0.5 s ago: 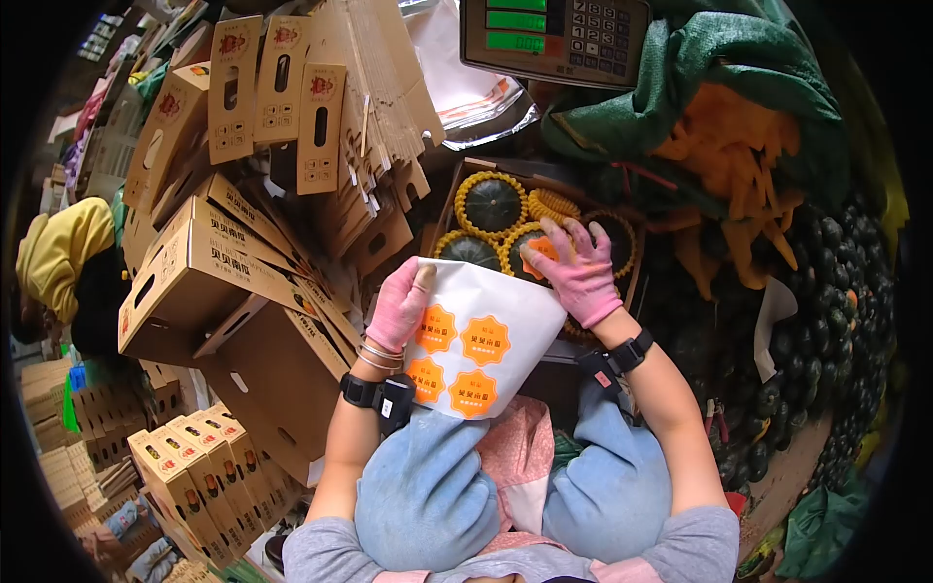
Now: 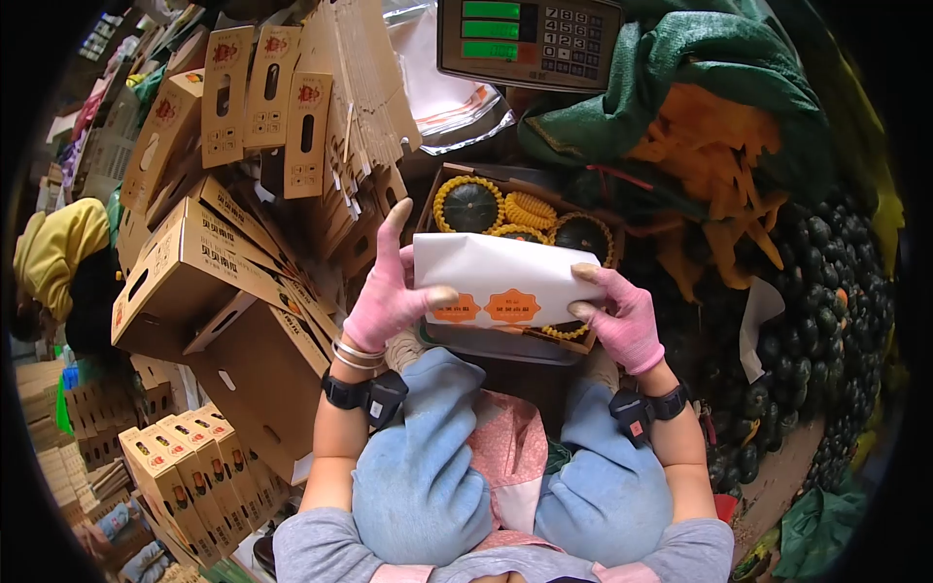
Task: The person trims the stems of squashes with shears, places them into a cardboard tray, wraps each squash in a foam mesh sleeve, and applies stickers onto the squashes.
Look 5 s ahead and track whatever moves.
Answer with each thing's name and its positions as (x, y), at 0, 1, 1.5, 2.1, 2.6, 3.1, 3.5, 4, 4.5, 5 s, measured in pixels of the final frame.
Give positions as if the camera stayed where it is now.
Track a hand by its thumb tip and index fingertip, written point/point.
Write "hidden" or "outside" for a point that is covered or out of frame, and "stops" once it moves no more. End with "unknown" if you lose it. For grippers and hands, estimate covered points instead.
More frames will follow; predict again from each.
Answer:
white sticker backing sheet: (503, 284) (508, 335) (514, 329) (484, 340) (449, 300) (514, 309) (549, 352) (539, 337) (529, 340) (511, 366)
orange sticker: (512, 306) (583, 263) (582, 244) stops
orange sticker: (455, 308) (470, 295) (478, 291) (474, 218) (468, 206) stops
orange sticker: (467, 381) (505, 362) (501, 353) (479, 361) (452, 317) (524, 326) (557, 332) (551, 315) (551, 328) (590, 326)
orange sticker: (418, 367) (453, 345) (458, 333) (430, 348) (395, 321) (453, 325) (491, 356) (491, 302) (503, 321) (491, 341)
left hand: (450, 282)/(419, 212) (482, 297)/(465, 249) (477, 295)/(480, 284) (425, 289)/(431, 295) (377, 260)/(396, 267) (439, 282)/(408, 211) (466, 294)/(461, 269) (477, 303)/(469, 259) (490, 305)/(492, 301) (485, 328)/(487, 319)
right hand: (574, 312)/(574, 271) (594, 265)/(604, 239) (592, 257)/(596, 235) (483, 213)/(497, 186) (513, 231)/(523, 189) (599, 320)/(598, 297) (609, 311)/(617, 297) (621, 351)/(629, 295) (576, 340)/(568, 320) (604, 337)/(602, 302)

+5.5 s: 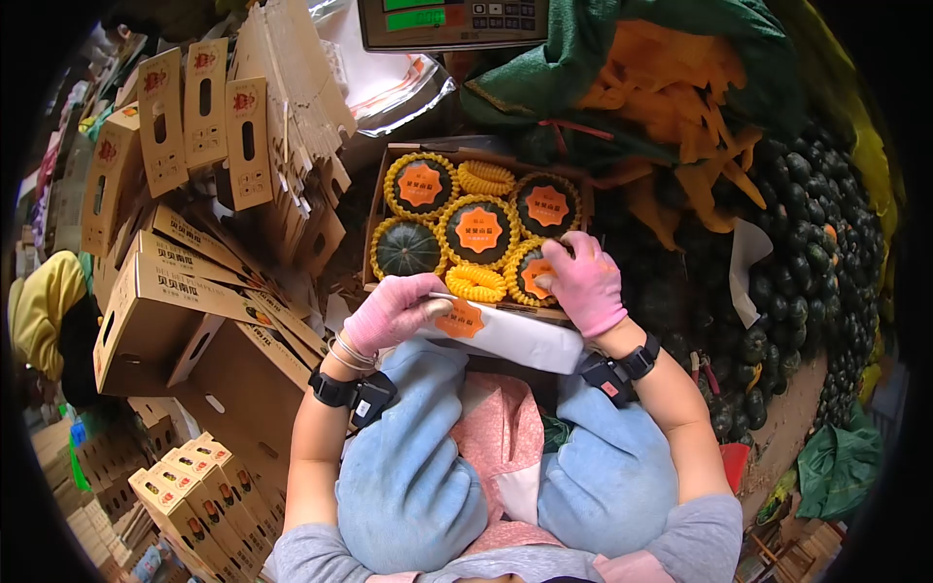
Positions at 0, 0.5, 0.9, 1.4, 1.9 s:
white sticker backing sheet: (503, 334) (417, 320) (376, 320) (341, 294) (318, 310)
orange sticker: (459, 318) (410, 302) (372, 314) (396, 251) (392, 255)
left hand: (447, 312)/(446, 310) (407, 307)/(407, 294) (370, 327)/(368, 292) (311, 305)/(304, 273) (246, 181)/(170, 165)
right hand: (547, 276)/(554, 257) (429, 298)/(425, 280) (397, 284)/(390, 278) (406, 248)/(415, 229) (424, 288)/(425, 269)

